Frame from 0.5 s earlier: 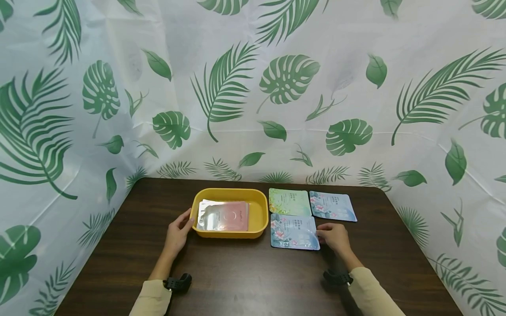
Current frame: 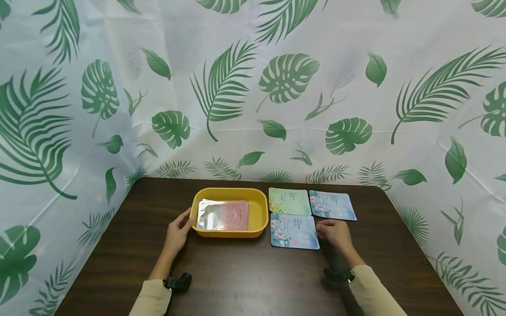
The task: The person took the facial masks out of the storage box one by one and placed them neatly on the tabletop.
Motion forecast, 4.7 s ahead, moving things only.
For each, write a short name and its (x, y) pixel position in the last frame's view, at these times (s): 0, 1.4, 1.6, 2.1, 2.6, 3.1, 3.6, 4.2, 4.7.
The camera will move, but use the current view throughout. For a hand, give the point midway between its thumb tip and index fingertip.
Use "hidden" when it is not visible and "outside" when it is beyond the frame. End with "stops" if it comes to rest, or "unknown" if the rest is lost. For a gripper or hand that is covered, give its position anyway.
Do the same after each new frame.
right hand: (325, 226) (282, 198) (273, 197) (256, 201) (250, 209) (249, 214) stops

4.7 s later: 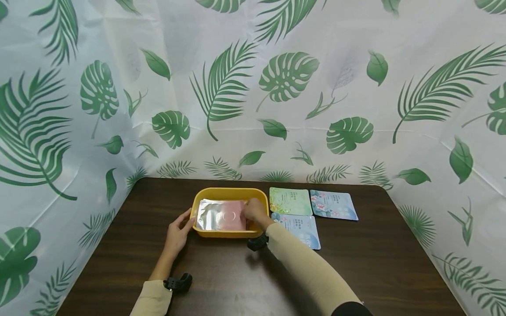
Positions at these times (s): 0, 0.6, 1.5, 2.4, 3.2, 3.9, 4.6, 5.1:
pink and silver mask packet: (221, 215) (223, 214) (223, 212) (246, 198) (277, 200) (313, 214) (336, 226) (344, 233)
right hand: (252, 213) (250, 211) (251, 206) (274, 193) (308, 195) (343, 210) (366, 223) (373, 231)

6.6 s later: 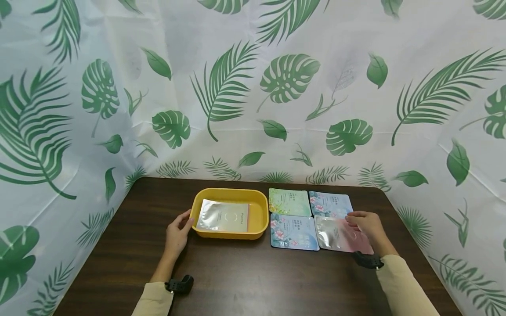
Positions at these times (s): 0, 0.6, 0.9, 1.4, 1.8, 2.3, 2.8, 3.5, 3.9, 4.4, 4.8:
right hand: (355, 216) (332, 202) (318, 195) (295, 192) (278, 191) (259, 198) (254, 213) stops

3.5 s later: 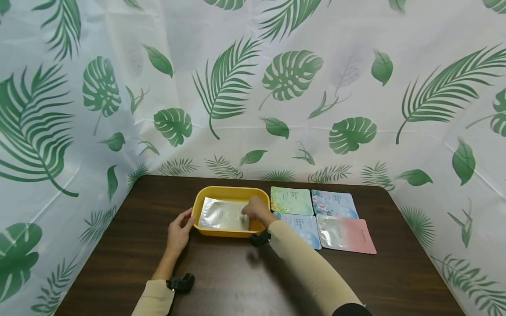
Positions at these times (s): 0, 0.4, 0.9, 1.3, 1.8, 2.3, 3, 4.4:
cream and silver mask packet: (224, 214) (223, 214) (223, 214) (223, 213) (223, 211) (226, 208) (236, 203) (298, 229)
right hand: (252, 213) (252, 213) (253, 212) (255, 212) (252, 206) (256, 201) (268, 198) (332, 229)

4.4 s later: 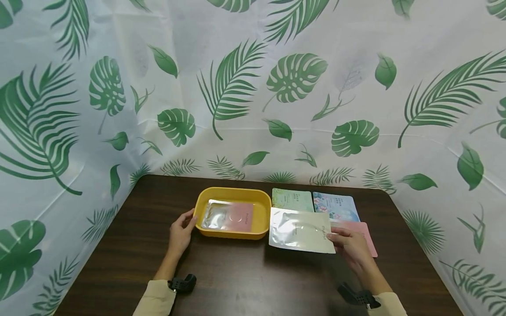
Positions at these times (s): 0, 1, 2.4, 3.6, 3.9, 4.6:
cream and silver mask packet: (300, 231) (304, 265) (299, 271) stops
right hand: (334, 231) (336, 263) (327, 231) (267, 202) (259, 203) (254, 218)

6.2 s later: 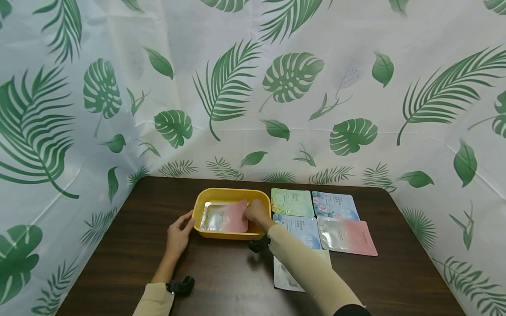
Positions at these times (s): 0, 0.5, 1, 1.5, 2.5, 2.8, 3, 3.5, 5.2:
pink and silver mask packet: (225, 217) (226, 214) (230, 212) (233, 210) (255, 205) (265, 205) (275, 205) (302, 213) hidden
right hand: (253, 218) (254, 212) (256, 206) (258, 203) (283, 197) (293, 198) (303, 198) (331, 208) unknown

